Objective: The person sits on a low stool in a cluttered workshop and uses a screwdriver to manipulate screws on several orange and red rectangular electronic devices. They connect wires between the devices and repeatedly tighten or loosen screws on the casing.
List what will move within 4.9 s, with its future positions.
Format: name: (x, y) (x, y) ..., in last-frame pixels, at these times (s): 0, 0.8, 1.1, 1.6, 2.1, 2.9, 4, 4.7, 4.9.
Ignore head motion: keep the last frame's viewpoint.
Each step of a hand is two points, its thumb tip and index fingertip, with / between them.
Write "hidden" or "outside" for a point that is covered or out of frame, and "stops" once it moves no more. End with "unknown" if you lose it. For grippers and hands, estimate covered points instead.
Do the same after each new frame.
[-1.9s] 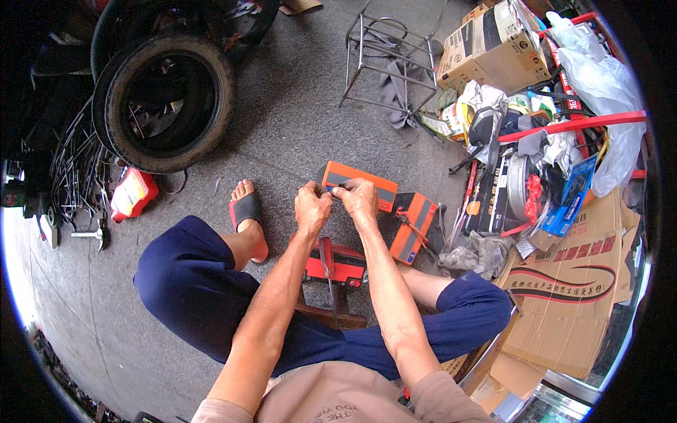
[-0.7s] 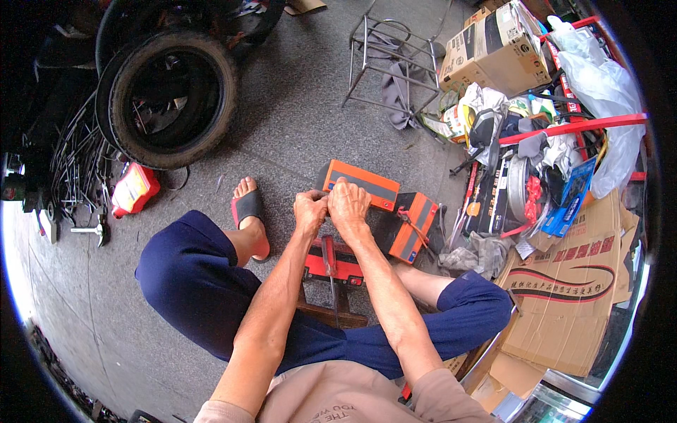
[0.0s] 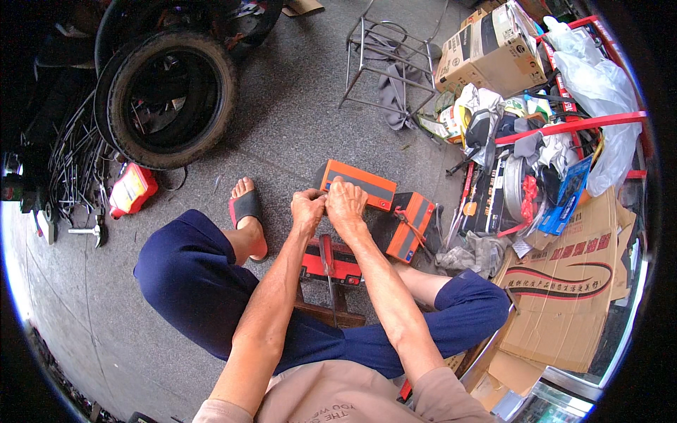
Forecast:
orange wire with black terminal caps: (322, 194) (331, 197) (340, 197) (331, 196) stops
left hand: (326, 197)/(326, 197) (330, 199)/(332, 195) (338, 203)/(340, 197) (329, 200)/(330, 196) (329, 194)/(329, 195) stops
right hand: (332, 189)/(337, 188) (339, 187)/(343, 189) (350, 190)/(352, 191) (338, 187)/(342, 188) stops

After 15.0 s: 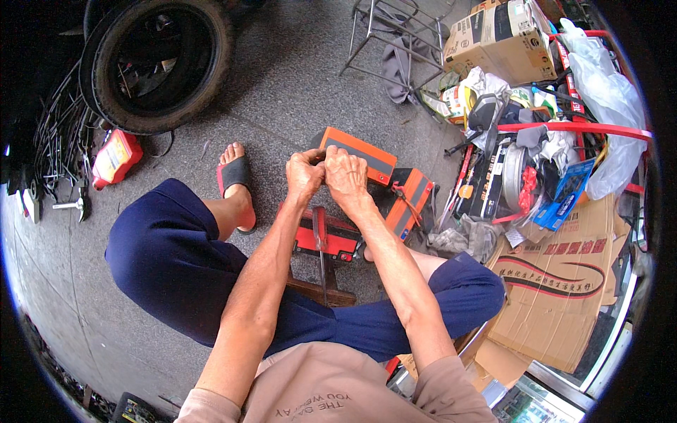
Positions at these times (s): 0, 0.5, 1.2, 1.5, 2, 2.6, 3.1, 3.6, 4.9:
orange wire with black terminal caps: (322, 159) (322, 158) (319, 158) (321, 158) (321, 158) (315, 158) (319, 155) (314, 171) hidden
orange wire with red terminal cap: (407, 203) (407, 203) (407, 203) (407, 203) (407, 203) (407, 203) (407, 203) (398, 196) (410, 186)
left hand: (325, 161)/(325, 152) (327, 161)/(326, 152) (324, 160)/(323, 151) (327, 160)/(325, 152) (325, 162)/(324, 153) (320, 161)/(320, 150) (314, 158)/(313, 150) (316, 137)/(313, 131) (423, 169)/(422, 168)
right hand: (331, 160)/(333, 156) (333, 160)/(338, 155) (329, 161)/(334, 156) (332, 160)/(337, 158) (331, 158)/(337, 155) (324, 158)/(332, 153) (373, 177)/(379, 182) (403, 207)/(405, 207) (423, 198)/(424, 200)

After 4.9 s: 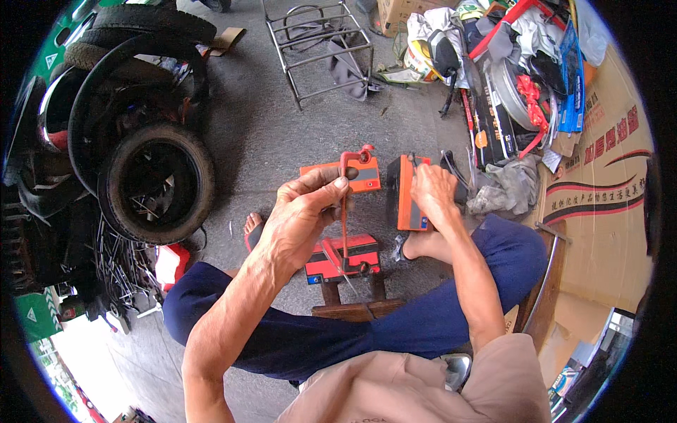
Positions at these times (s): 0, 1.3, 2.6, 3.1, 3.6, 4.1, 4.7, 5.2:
orange wire with red terminal cap: (345, 201) (342, 210) (331, 199) (338, 205) (344, 211) (347, 219) (372, 185) (367, 201)
small metal screw: hidden hidden (382, 176) (365, 178) (366, 175) (368, 178) hidden hidden
left hand: (344, 181)/(351, 176) (349, 197)/(353, 178) (330, 168)/(339, 179) (341, 173)/(354, 178) (350, 172)/(364, 175) (358, 179)/(370, 180) (376, 203)/(380, 198) (364, 229)/(367, 220)
right hand: (419, 181)/(423, 181) (403, 164)/(398, 172) (390, 176)/(375, 172) (374, 183)/(369, 176) (372, 179)/(370, 171) (376, 181)/(375, 173) (390, 171)/(389, 167) (378, 183)/(379, 179)

